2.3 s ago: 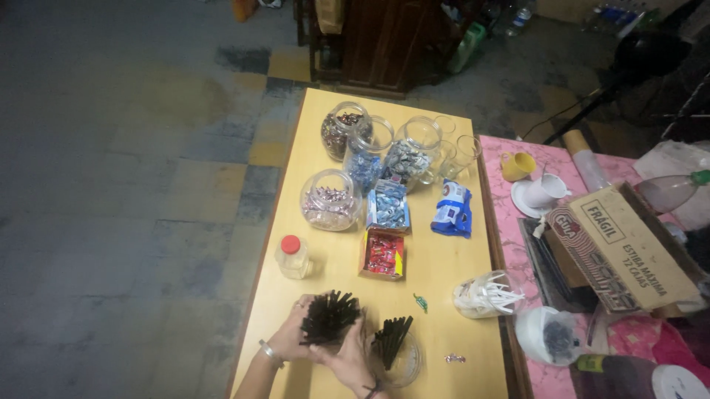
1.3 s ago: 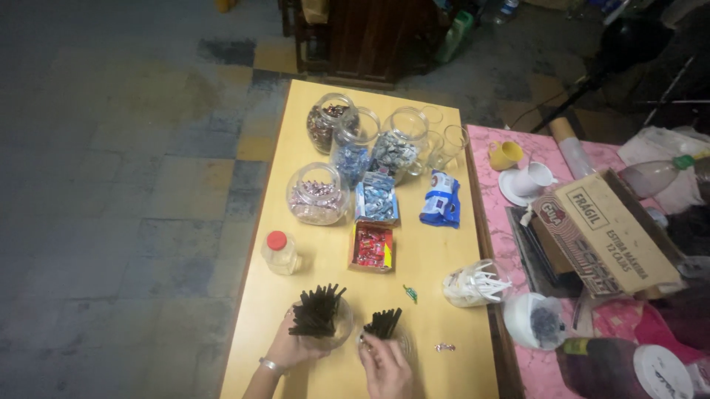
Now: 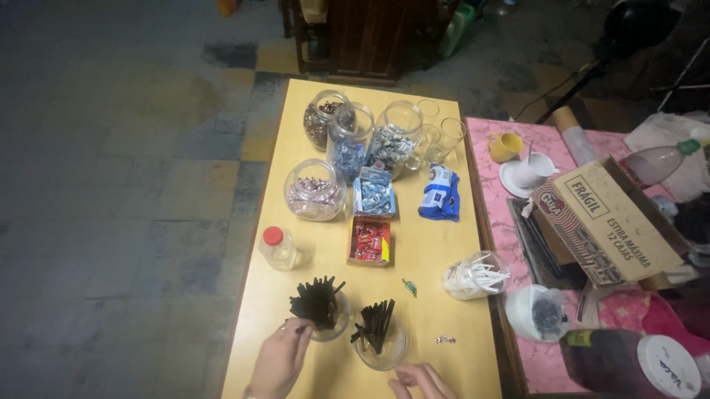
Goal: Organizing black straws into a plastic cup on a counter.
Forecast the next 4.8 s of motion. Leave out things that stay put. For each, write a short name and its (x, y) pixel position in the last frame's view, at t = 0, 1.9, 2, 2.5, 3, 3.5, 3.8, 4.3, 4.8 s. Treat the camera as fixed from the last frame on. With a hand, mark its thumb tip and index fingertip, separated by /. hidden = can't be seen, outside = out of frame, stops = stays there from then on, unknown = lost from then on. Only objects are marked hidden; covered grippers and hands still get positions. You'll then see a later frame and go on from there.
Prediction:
black straw: hidden hidden (360, 331) (356, 351) (358, 362) (314, 316) hidden hidden hidden
black straw: hidden hidden hidden hidden hidden hidden hidden (372, 323) (432, 340)
left hand: (308, 330)/(308, 324) (311, 330)/(289, 305) (314, 340)/(294, 317) (361, 379)/(367, 359) (359, 380)/(357, 376) (306, 324)/(306, 317) (325, 331)/(317, 318) (318, 349)/(324, 328) (305, 351)/(320, 331)
right hand: (395, 381)/(401, 368) (388, 358)/(389, 352) (369, 352)/(371, 343) unknown

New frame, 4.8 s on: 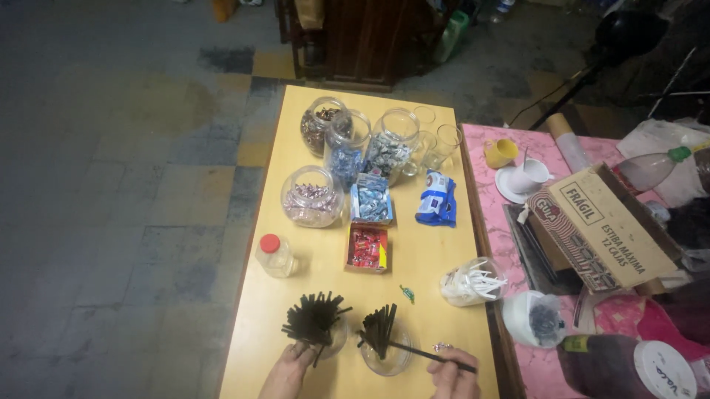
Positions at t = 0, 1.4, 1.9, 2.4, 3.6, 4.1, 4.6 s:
black straw: hidden (370, 342) (326, 373) (300, 355) hidden hidden hidden
black straw: hidden hidden hidden (368, 342) (344, 350) (321, 327) hidden
left hand: (302, 367)/(318, 347) (360, 356)/(360, 345) unknown
right hand: (443, 363)/(444, 355) (382, 379)/(385, 375) (360, 381)/(363, 362) (371, 368)/(370, 357) (394, 354)/(395, 347) (321, 335)/(325, 332) (331, 350)/(343, 338)

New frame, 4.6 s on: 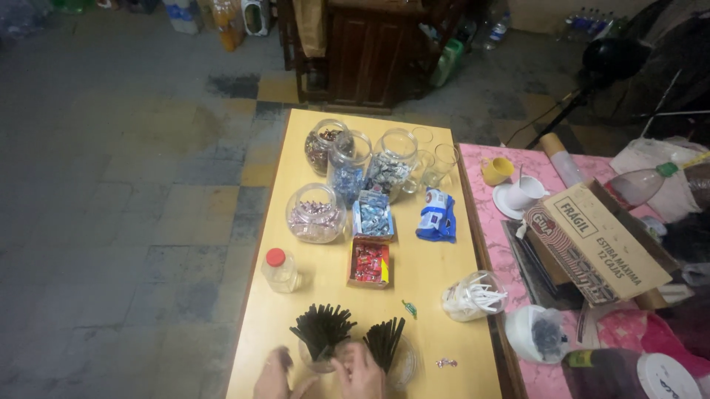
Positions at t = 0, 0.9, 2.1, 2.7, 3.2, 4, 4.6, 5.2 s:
black straw: hidden hidden hidden hidden hidden (434, 352) (341, 338) hidden
left hand: (314, 378)/(291, 348) (327, 371)/(303, 301) (367, 347)/(369, 341) (330, 356)/(338, 344) (296, 354)/(299, 350) (335, 377)/(282, 323) (313, 353)/(283, 308) (321, 372)/(270, 322)
right hand: (333, 360)/(344, 348) (339, 383)/(363, 346) (389, 397)/(387, 386) (389, 390)/(386, 381) (408, 366)/(408, 359) (459, 358)/(467, 351) (340, 354)/(347, 336) (398, 329)/(402, 321)

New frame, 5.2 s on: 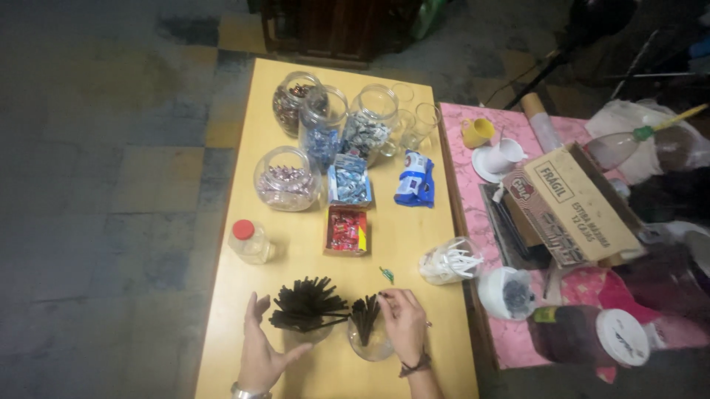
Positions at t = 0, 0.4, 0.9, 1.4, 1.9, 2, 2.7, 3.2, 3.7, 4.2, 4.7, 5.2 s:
bunch of black straws: (307, 305) (307, 305) (311, 314) (305, 314) (305, 314) (305, 314) (305, 314) (305, 314) (305, 314) (305, 314) (310, 312) (306, 320)
black straw: (374, 308) (364, 330) hidden hidden hidden hidden hidden hidden hidden hidden hidden hidden
black straw: hidden hidden hidden hidden (402, 318) (412, 332) (285, 343) hidden hidden hidden hidden hidden
black straw: hidden hidden hidden hidden hidden hidden hidden hidden (377, 301) (411, 324) (293, 341) (286, 346)
left hand: (306, 344)/(252, 296) (311, 356)/(266, 290) (315, 346)/(308, 288) (297, 357)/(280, 292) (303, 361)/(282, 312) (304, 360)/(287, 315) (335, 351)/(322, 334) (340, 331)/(334, 315) (294, 335)/(294, 318) (274, 343)/(246, 309) (311, 348)/(298, 307) (293, 373)/(251, 295)
right hand: (385, 300)/(388, 292) (390, 333)/(393, 322) (324, 343)/(343, 318) (381, 328)/(384, 320) (424, 313)/(427, 305) (432, 333)/(430, 326) (371, 348)/(375, 341) (384, 338)/(389, 337) (381, 301)/(379, 290) (443, 325)/(447, 317) (308, 344)/(309, 335) (354, 336)/(371, 321)

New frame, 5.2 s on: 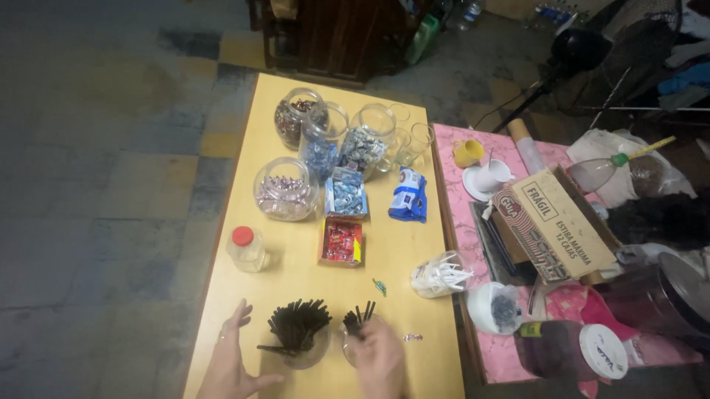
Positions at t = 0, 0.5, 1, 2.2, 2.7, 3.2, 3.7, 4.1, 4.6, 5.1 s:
black straw: hidden hidden hidden hidden (374, 310) (248, 337) hidden hidden hidden hidden
black straw: hidden hidden hidden hidden hidden hidden (377, 329) (380, 332) (356, 353) hidden
left hand: (284, 377)/(244, 298) (315, 340)/(292, 294) (293, 367)/(243, 305) (294, 360)/(299, 330) (381, 331)/(381, 326) (223, 344)/(220, 335) (286, 362)/(280, 331) (270, 370)/(266, 340) (266, 369)/(273, 343) (250, 374)/(253, 347)
right hand: (344, 341)/(361, 326) (360, 329)/(369, 316) (379, 344)/(404, 317) (340, 378)/(348, 351) (393, 387)/(397, 369) (396, 372)/(398, 358) (392, 326)/(405, 315) (395, 328)/(405, 314) (395, 358)/(390, 347) (360, 346)/(364, 331)

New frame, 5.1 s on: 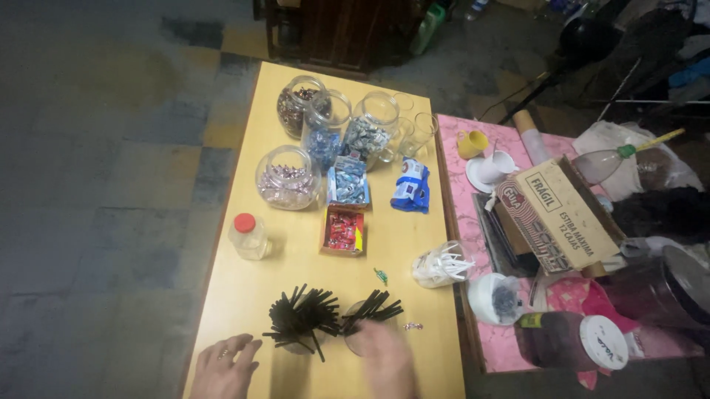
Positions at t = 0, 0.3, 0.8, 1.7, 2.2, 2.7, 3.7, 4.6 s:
black straw: hidden (373, 318) (420, 351) hidden hidden hidden hidden hidden
left hand: (254, 365)/(257, 338) (263, 360)/(266, 334) (214, 361)/(190, 340) (282, 379)/(232, 314) unknown
right hand: (363, 337)/(367, 322) (390, 314)/(396, 305) (441, 346)/(436, 342) (381, 330)/(397, 325) (386, 310)/(395, 300) unknown

